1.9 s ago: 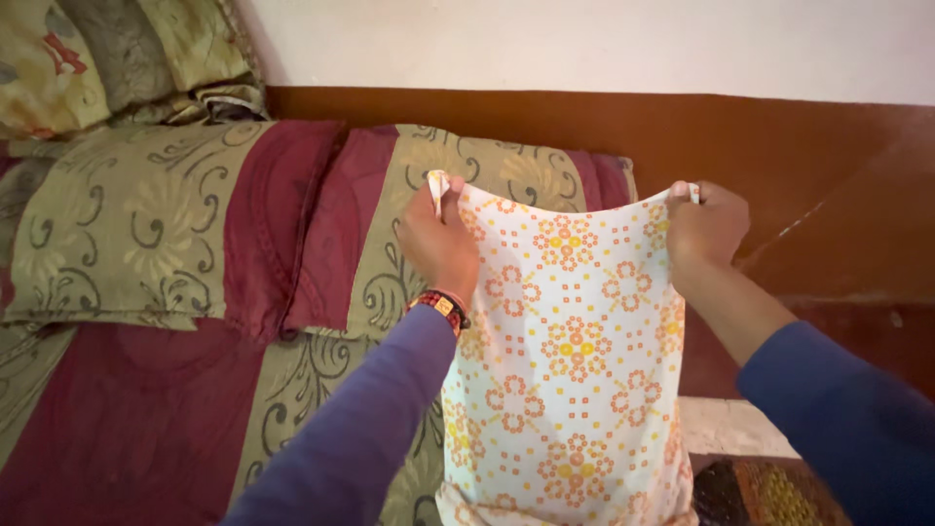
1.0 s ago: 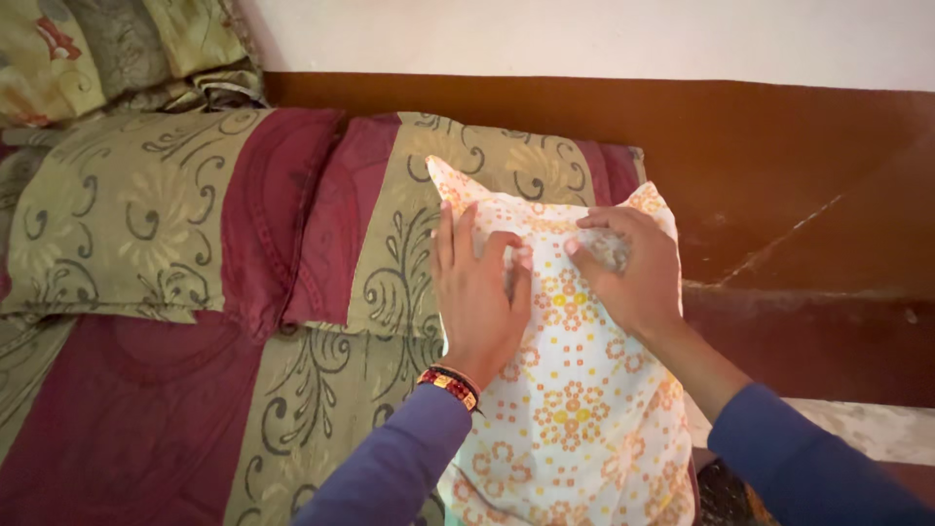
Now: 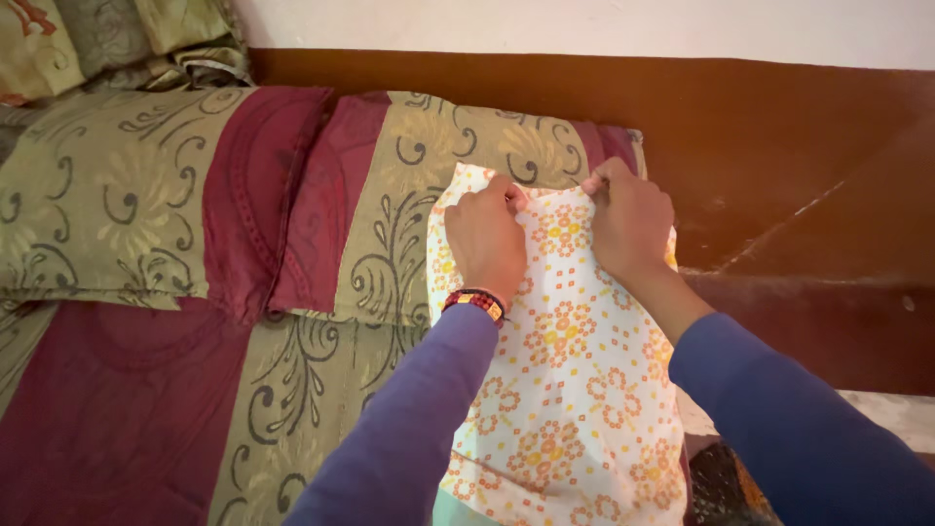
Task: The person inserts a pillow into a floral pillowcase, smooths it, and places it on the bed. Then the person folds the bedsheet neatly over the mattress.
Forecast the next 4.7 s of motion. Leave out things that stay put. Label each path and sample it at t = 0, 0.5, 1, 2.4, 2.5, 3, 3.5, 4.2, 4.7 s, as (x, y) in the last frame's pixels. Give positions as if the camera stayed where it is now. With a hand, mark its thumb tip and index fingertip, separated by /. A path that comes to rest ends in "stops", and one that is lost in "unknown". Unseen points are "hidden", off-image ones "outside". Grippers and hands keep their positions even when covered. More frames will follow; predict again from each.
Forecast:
white floral pillowcase: (558, 351) (560, 353) (559, 351) (560, 335) (552, 332) (551, 314) (554, 318) (564, 306) (564, 312)
pale green pillow: (475, 511) (484, 512) (559, 500) stops
left hand: (507, 211)/(518, 207) (511, 209)/(519, 209) (590, 246)/(592, 208) (600, 267)/(589, 214) (598, 264)/(585, 211) (595, 265)/(578, 208) (601, 281)/(587, 220) (555, 268)/(534, 213) (539, 267)/(547, 234)
right hand: (593, 181)/(595, 184) (583, 186)/(596, 193) (621, 228)/(632, 220) (635, 243)/(662, 232) (643, 250)/(660, 248) (659, 250)/(661, 273) (678, 195)/(685, 211) (584, 268)/(603, 220) (592, 257)/(595, 252)

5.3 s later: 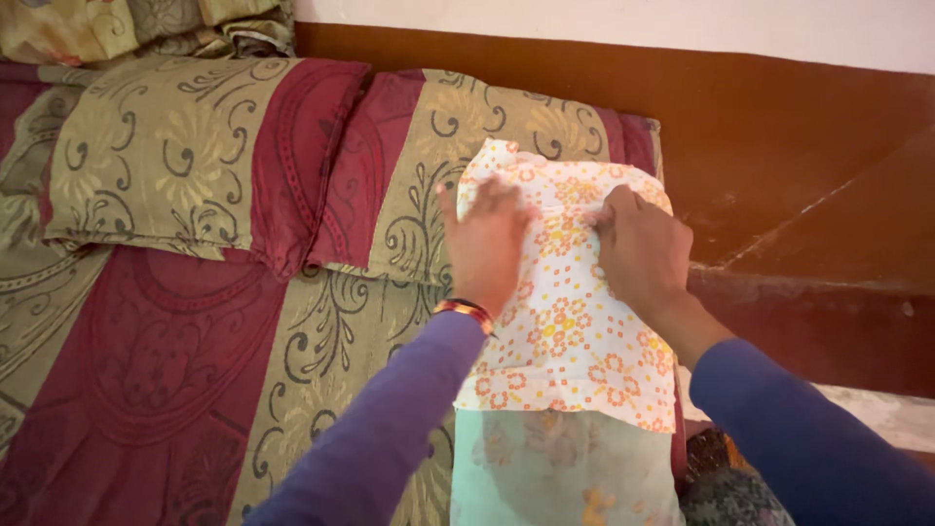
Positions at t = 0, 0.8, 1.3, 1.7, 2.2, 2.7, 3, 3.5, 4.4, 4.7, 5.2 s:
white floral pillowcase: (567, 285) (567, 283) (559, 284) (555, 279) (560, 278) (559, 277) (554, 274) (558, 264) (556, 267) (537, 269) (539, 267)
pale green pillow: (564, 462) (564, 462) (564, 462) (564, 462) (564, 462) (564, 462) (564, 462) outside outside outside outside
left hand: (528, 208)/(518, 191) (467, 189)/(457, 203) (493, 231)/(483, 185) (530, 335)/(530, 271) (530, 363)/(526, 340) (532, 406)/(522, 359) (525, 383)/(520, 361) (544, 372)/(547, 359) (569, 411)/(557, 381) (609, 415)/(603, 378) (609, 416)/(611, 365)
right hand: (603, 216)/(613, 216) (560, 247)/(586, 205) (553, 246)/(582, 195) (566, 296)/(591, 232) (572, 367)/(576, 331) (559, 414)/(579, 372) (569, 395)/(581, 383) (594, 377)/(594, 368) (641, 397)/(628, 375) (646, 379)/(646, 358) (647, 372)/(651, 350)

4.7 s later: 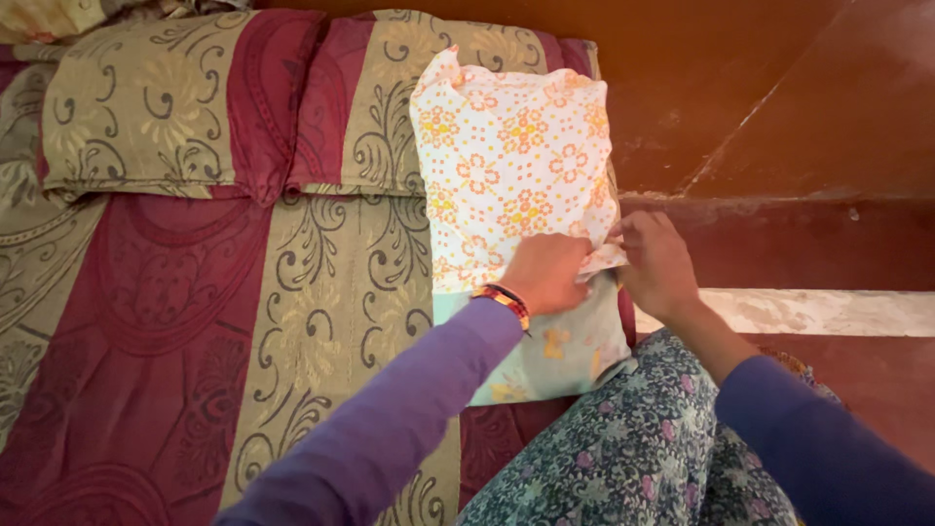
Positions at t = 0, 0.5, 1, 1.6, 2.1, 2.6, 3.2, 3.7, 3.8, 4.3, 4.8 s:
white floral pillowcase: (514, 175) (517, 178) (530, 167) (540, 171) (546, 179) (537, 181) (529, 178) (559, 87) (546, 75) (536, 98) (545, 30)
pale green pillow: (548, 343) (557, 342) (555, 333) (574, 312) (568, 322) (526, 312) (548, 336) (545, 204) (546, 193) (578, 208) (556, 133)
left hand: (587, 293)/(580, 263) (588, 296)/(586, 253) (594, 337)/(589, 251) (649, 401)/(632, 238) (642, 360)/(636, 279) (632, 341)/(615, 305) (617, 327)/(595, 293) (599, 106)/(531, 139) (573, 106)/(508, 148) (530, 162)/(511, 175) (482, 70)/(469, 91)
right hand: (617, 259)/(615, 241) (620, 261)/(622, 241) (611, 260)/(603, 250) (644, 233)/(633, 225) (643, 313)/(645, 278) (633, 350)/(629, 303) (625, 322)/(620, 295) (633, 176)/(651, 121) (637, 166)/(654, 112) (659, 136)/(685, 102) (662, 31)/(692, 19)

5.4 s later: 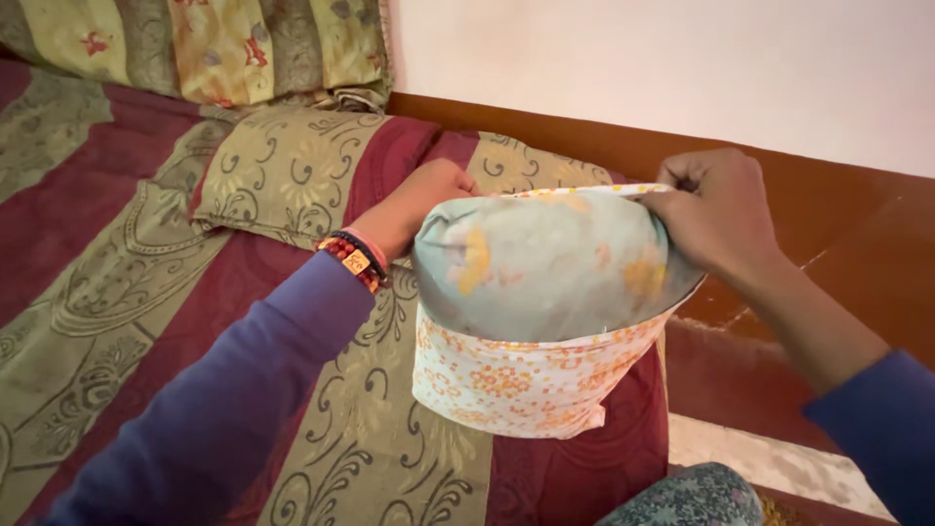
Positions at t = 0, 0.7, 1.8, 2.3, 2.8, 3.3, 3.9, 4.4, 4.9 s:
white floral pillowcase: (526, 377) (521, 351) (502, 327) (511, 328) (538, 284) (532, 291) (535, 282) (549, 280) (556, 268)
pale green pillow: (548, 270) (544, 235) (526, 204) (541, 208) (561, 183) (557, 192) (543, 192) (572, 194) (568, 185)
left hand: (479, 210)/(477, 224) (416, 232)/(414, 225) (420, 218)/(431, 225) (426, 228)/(437, 223) (429, 175)/(439, 172) (445, 190)/(444, 191) (480, 209)/(464, 155) (522, 236)/(525, 210) (500, 194)/(499, 188)
right hand: (642, 196)/(673, 221) (645, 188)/(644, 194) (649, 210)/(655, 204) (660, 199)/(654, 191) (753, 104)/(754, 79) (674, 151)/(673, 117) (620, 183)/(612, 139) (659, 144)/(652, 143) (672, 124)/(663, 140)

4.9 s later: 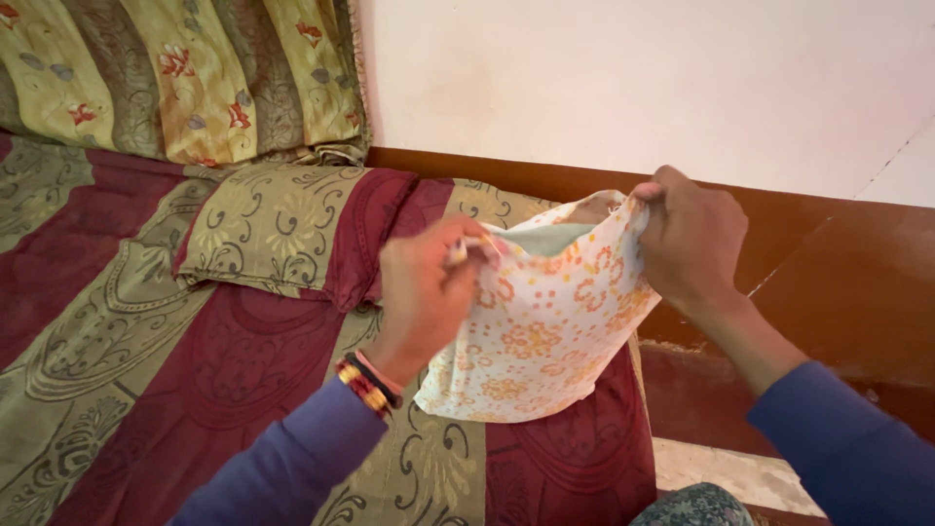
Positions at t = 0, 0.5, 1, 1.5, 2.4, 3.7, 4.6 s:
white floral pillowcase: (533, 321) (532, 341) (526, 355) (529, 357) (526, 344) (523, 330) (527, 355)
pale green pillow: (548, 240) (534, 254) (531, 274) (530, 267) hidden hidden hidden
left hand: (480, 246)/(479, 241) (476, 228)/(465, 242) (512, 252)/(478, 291) (500, 233)/(490, 278) (483, 244)/(490, 235) (482, 247)/(493, 235) (509, 258)/(506, 254)
right hand: (651, 187)/(643, 201) (615, 225)/(633, 227) (610, 242)/(611, 278) (609, 244)/(619, 238) (609, 249)/(623, 246) (634, 277)/(620, 253) (597, 314)/(615, 294)

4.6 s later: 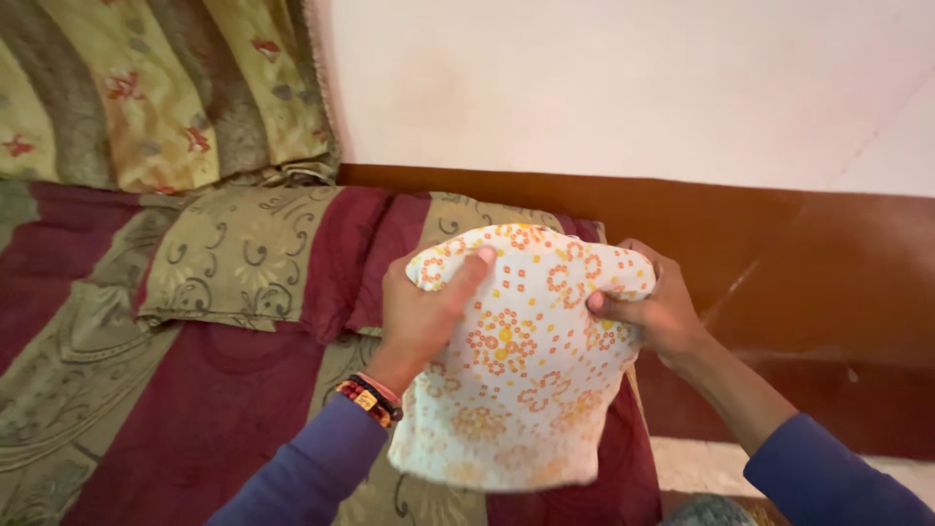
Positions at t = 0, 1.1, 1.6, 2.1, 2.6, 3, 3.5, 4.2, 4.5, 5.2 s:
white floral pillowcase: (514, 354) (373, 429) (380, 422) (355, 381) stops
left hand: (487, 253)/(485, 248) (305, 308)/(284, 315) (423, 328)/(391, 290) (473, 317)/(484, 265) (495, 283)/(505, 253) (523, 302)/(507, 253) (531, 300)/(507, 252) (520, 312)/(507, 251) (520, 319)/(514, 250) (506, 285)/(537, 246)
right hand: (585, 300)/(602, 278) (412, 312)/(427, 300) (448, 326)/(454, 295) (526, 326)/(535, 251) (542, 331)/(527, 260) (556, 290)/(591, 251) (599, 275)/(609, 287) (598, 303)/(606, 316) (594, 309)/(619, 297) (576, 327)/(551, 255)

